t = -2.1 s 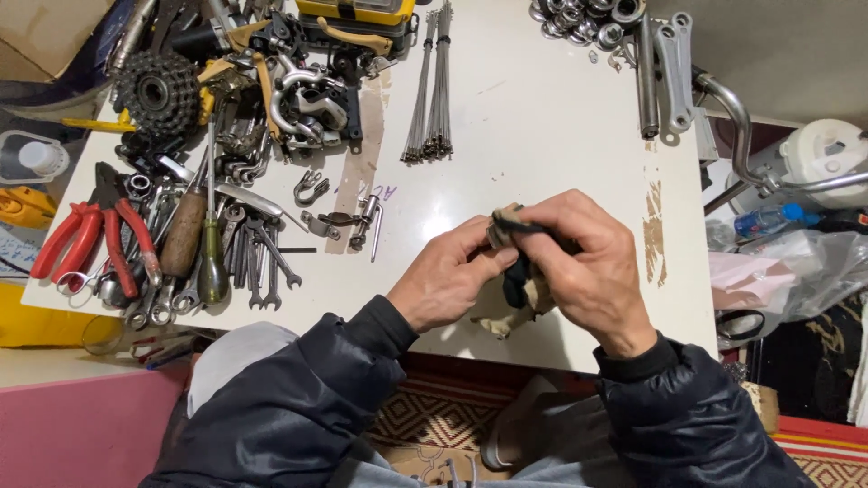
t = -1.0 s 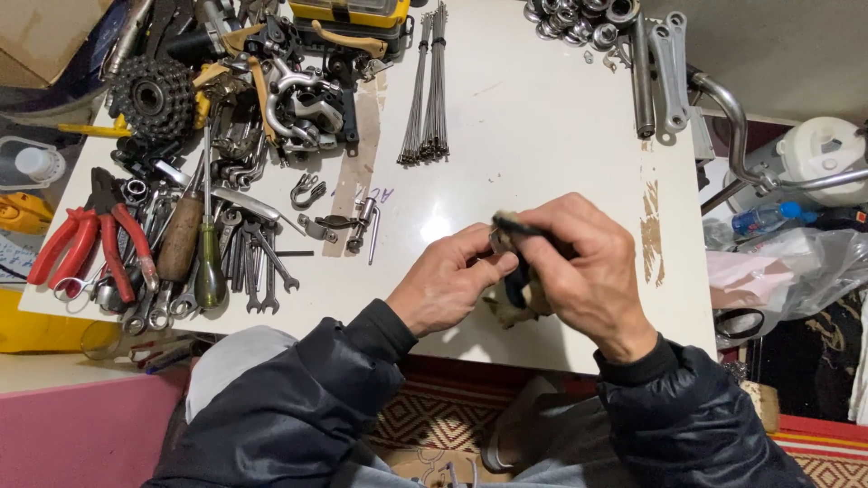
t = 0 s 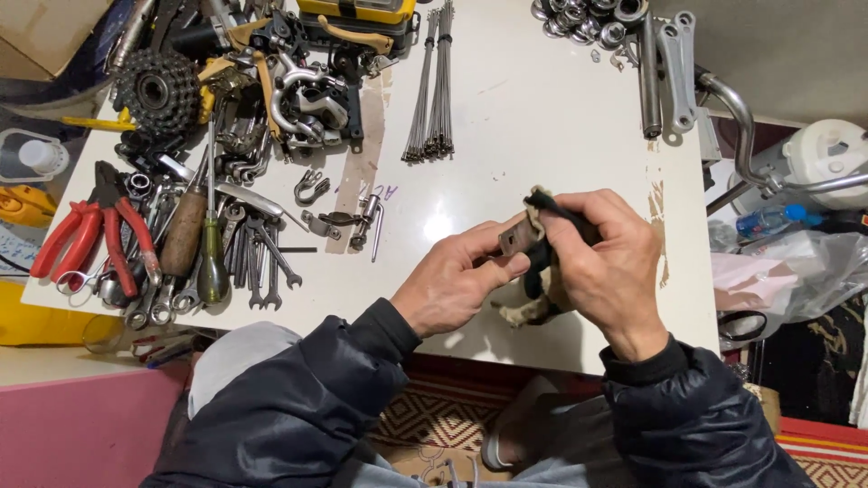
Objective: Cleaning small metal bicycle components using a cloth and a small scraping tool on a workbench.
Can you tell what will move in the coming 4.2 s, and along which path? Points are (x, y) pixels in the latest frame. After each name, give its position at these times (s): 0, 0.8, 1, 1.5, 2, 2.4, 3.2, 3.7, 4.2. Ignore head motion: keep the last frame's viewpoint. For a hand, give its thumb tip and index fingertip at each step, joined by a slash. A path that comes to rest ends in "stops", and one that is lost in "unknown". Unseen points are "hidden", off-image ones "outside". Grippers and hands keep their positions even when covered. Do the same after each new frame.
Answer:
left hand: (522, 259)/(536, 243) (514, 255)/(525, 257) (521, 263)/(521, 278) (524, 260)/(529, 276) (514, 254)/(523, 275) (512, 246)/(518, 271) (517, 254)/(521, 278) (518, 243)/(514, 277) (520, 247)/(513, 279)
right hand: (550, 213)/(545, 209) (535, 225)/(527, 223) (527, 228)/(519, 229) (525, 226)/(523, 225) (521, 232)/(516, 228) (527, 237)/(519, 232) (535, 236)/(528, 236) (532, 234)/(524, 232) (536, 228)/(529, 227)

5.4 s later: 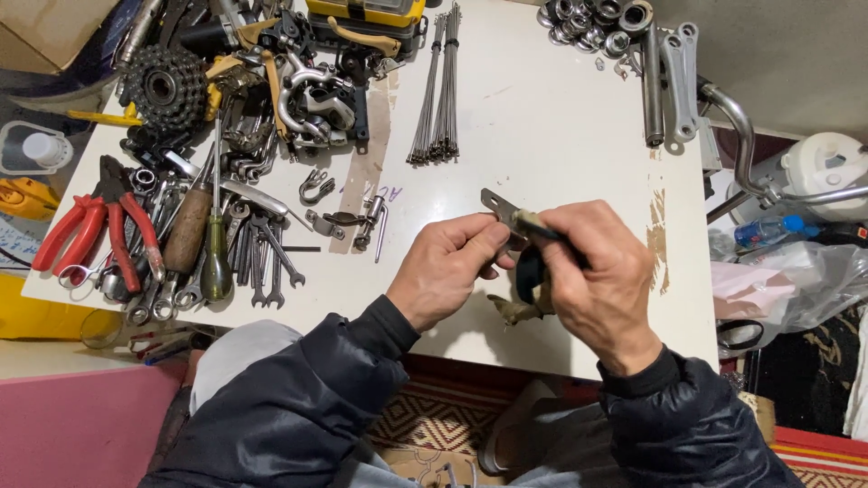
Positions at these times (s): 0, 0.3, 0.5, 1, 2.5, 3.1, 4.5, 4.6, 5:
flat metal bracket with holes: (506, 222) (516, 225) (508, 221) (515, 224) (500, 227) (509, 228) (516, 268) stops
black and tan cloth: (530, 268) (539, 265) (530, 268) (539, 265) (531, 266) (557, 265) (552, 276) stops
left hand: (503, 227)/(513, 256) (516, 240)/(520, 268) (508, 231)/(517, 259) (515, 237)/(525, 259) (492, 212)/(509, 228) (503, 227)/(510, 218) (531, 290)/(533, 272) stops
right hand: (543, 226)/(530, 225) (550, 221)/(540, 223) (543, 226)/(529, 229) (550, 223)/(542, 220) (538, 224)/(535, 215) (562, 219)/(555, 212) (541, 220)/(535, 245) (539, 216)/(536, 247) (536, 235)/(534, 240)

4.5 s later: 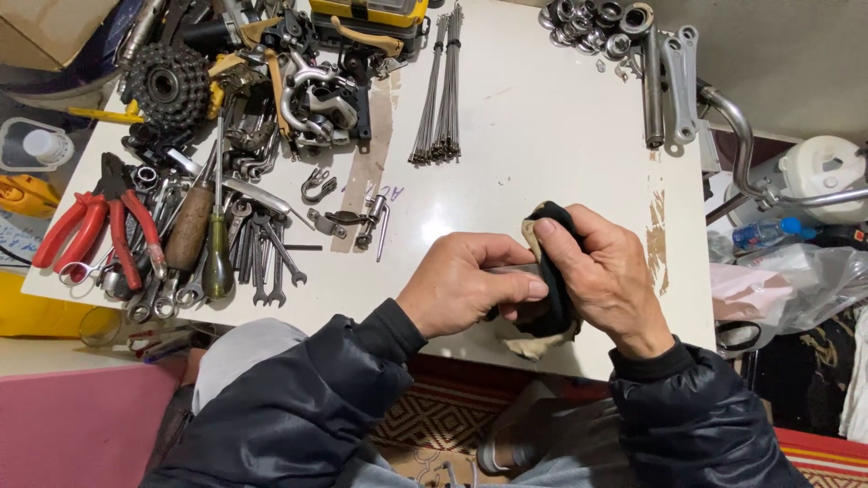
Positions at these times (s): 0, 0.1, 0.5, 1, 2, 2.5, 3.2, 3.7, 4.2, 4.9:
flat metal bracket with holes: (518, 270) (518, 270) (517, 270) (516, 255) (515, 223) (514, 235) (524, 274) (526, 274) (549, 265) (508, 233)
black and tan cloth: (553, 278) (555, 278) (552, 279) (551, 273) (537, 267) (545, 290) (544, 259) (548, 262) (543, 249) (538, 265)
left hand: (532, 291)/(535, 274) (533, 292)/(534, 273) (531, 290)/(531, 269) (533, 283)/(539, 280) (516, 231)/(522, 244) (505, 219)/(511, 242) (533, 270)/(530, 281) (543, 290)/(541, 289) (545, 276)/(547, 283) (499, 207)/(515, 237)
right hand: (543, 222)/(537, 247) (542, 217)/(539, 249) (539, 237)/(536, 241) (551, 218)/(548, 256) (551, 229)/(533, 241) (573, 239)/(575, 232) (550, 253)/(553, 249) (529, 243)/(525, 240) (562, 211)/(555, 219) (572, 229)/(570, 216)

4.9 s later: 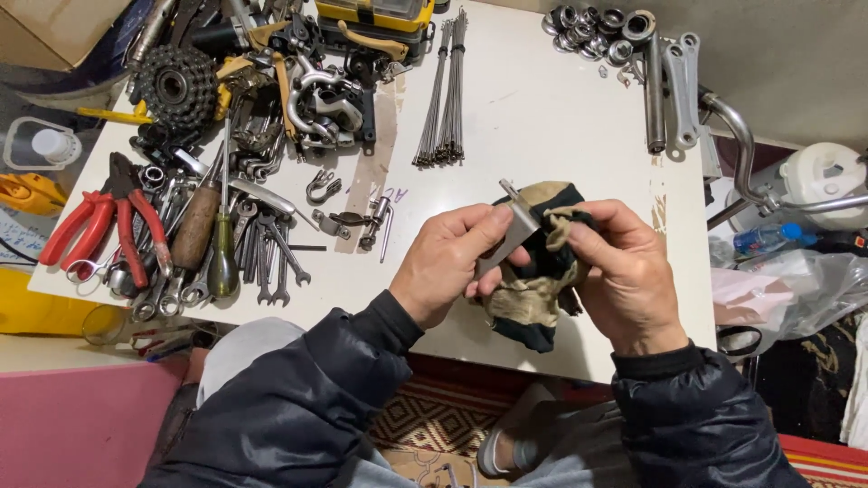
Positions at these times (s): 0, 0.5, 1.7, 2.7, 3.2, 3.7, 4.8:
flat metal bracket with holes: (510, 233) (530, 271) (533, 228) (515, 218) (494, 217) (480, 234) (501, 245)
black and tan cloth: (540, 266) (549, 291) (573, 255) (549, 239) (555, 251) (514, 242) (528, 275)
left hand: (501, 207)/(516, 237) (530, 249)/(533, 270) (528, 242)/(533, 241) (524, 243)/(519, 248) (519, 238)/(519, 239) (506, 242)/(519, 245) (502, 260)/(511, 253)
right hand: (573, 229)/(571, 217) (567, 243)/(565, 212) (630, 192)/(631, 188) (564, 231)/(554, 214) (597, 209)/(586, 199) (511, 250)/(517, 214) (537, 219)/(531, 221)

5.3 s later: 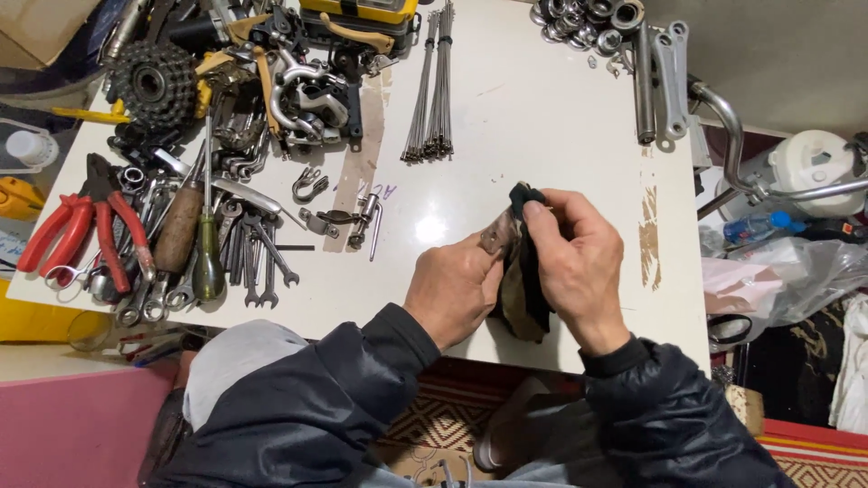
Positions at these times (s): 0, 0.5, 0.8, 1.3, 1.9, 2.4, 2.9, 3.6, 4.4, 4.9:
black and tan cloth: (522, 268) (517, 271) (497, 274) (487, 195) (484, 217) (495, 222) (502, 233) (512, 255) (502, 255) (519, 239)
left hand: (497, 255)/(494, 279) (495, 252)/(491, 279) (488, 258)/(480, 278) (493, 258)/(485, 272) (497, 254)/(481, 277) (490, 256)/(479, 281) (493, 249)/(481, 279) (503, 262)/(489, 282) (481, 271)/(479, 281) (506, 246)/(505, 261)
right hand: (533, 209)/(524, 201) (528, 215)/(519, 209) (490, 242)/(484, 221) (494, 243)/(488, 221) (498, 227)/(497, 211) (500, 229)/(495, 215) (501, 225)/(497, 214) (522, 217)/(517, 208) (504, 232)/(494, 227) (539, 209)/(527, 197)

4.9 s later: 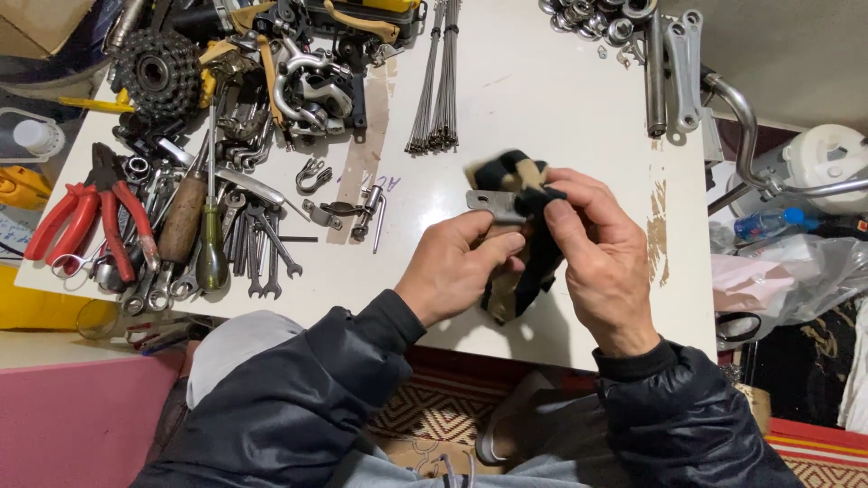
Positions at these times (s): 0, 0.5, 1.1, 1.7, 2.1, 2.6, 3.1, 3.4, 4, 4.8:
flat metal bracket with holes: (499, 213) (510, 256) (510, 210) (519, 223) (525, 231) (533, 242) (539, 252) (537, 252) (533, 254) (500, 234)
black and tan cloth: (529, 230) (548, 222) (556, 226) (522, 265) (522, 223) (523, 227) (533, 245) (530, 250) (533, 268) (518, 241)
left hand: (516, 238)/(514, 253) (524, 235)/(537, 240) (529, 232)/(537, 250) (501, 261)/(504, 270) (532, 253)/(525, 270) (523, 253)/(502, 262) (528, 261)/(510, 264) (525, 258)/(503, 261) (515, 256)/(504, 248) (512, 258)/(500, 271)
right hand: (550, 200)/(539, 188) (591, 195)/(574, 185) (614, 175)/(599, 169) (523, 200)/(516, 187) (553, 198)/(541, 179) (546, 207)/(534, 192) (547, 217)/(540, 209) (542, 217)/(531, 214) (541, 224)/(529, 220) (546, 239)/(535, 214)

